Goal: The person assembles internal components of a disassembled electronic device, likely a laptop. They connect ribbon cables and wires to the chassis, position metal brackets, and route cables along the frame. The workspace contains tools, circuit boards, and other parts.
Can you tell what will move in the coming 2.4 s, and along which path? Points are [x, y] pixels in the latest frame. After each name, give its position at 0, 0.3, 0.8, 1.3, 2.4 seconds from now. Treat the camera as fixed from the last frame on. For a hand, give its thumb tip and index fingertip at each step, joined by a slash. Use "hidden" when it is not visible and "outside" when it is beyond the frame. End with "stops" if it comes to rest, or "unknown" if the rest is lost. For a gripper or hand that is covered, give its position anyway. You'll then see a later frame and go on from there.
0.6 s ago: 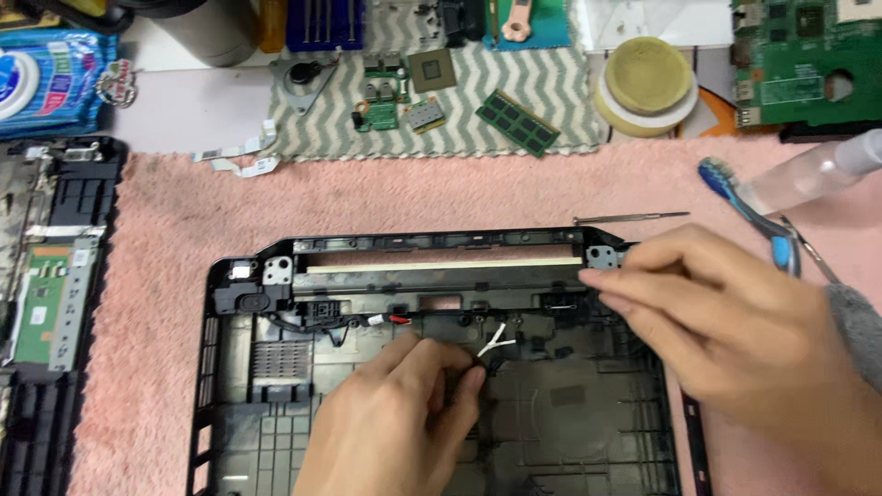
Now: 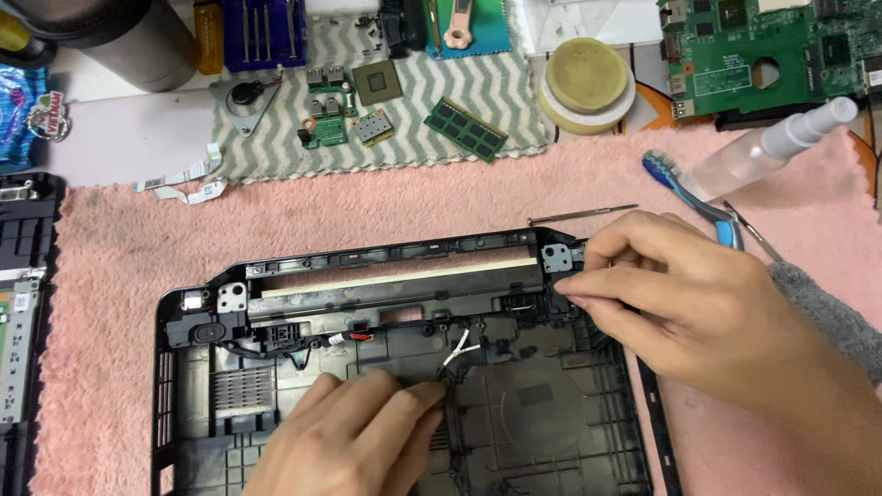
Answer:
thin black cable with white sleeves and connector: [445, 368] [440, 373] [445, 451] [452, 400] [461, 381]
left hand: [438, 409]/[433, 399] [399, 430]/[393, 423] [394, 459]/[430, 394] [407, 440]/[429, 382] [403, 445]/[431, 388]
right hand: [579, 289]/[566, 289] [547, 379]/[539, 366] outside [478, 448]/[492, 443] [509, 397]/[509, 402]

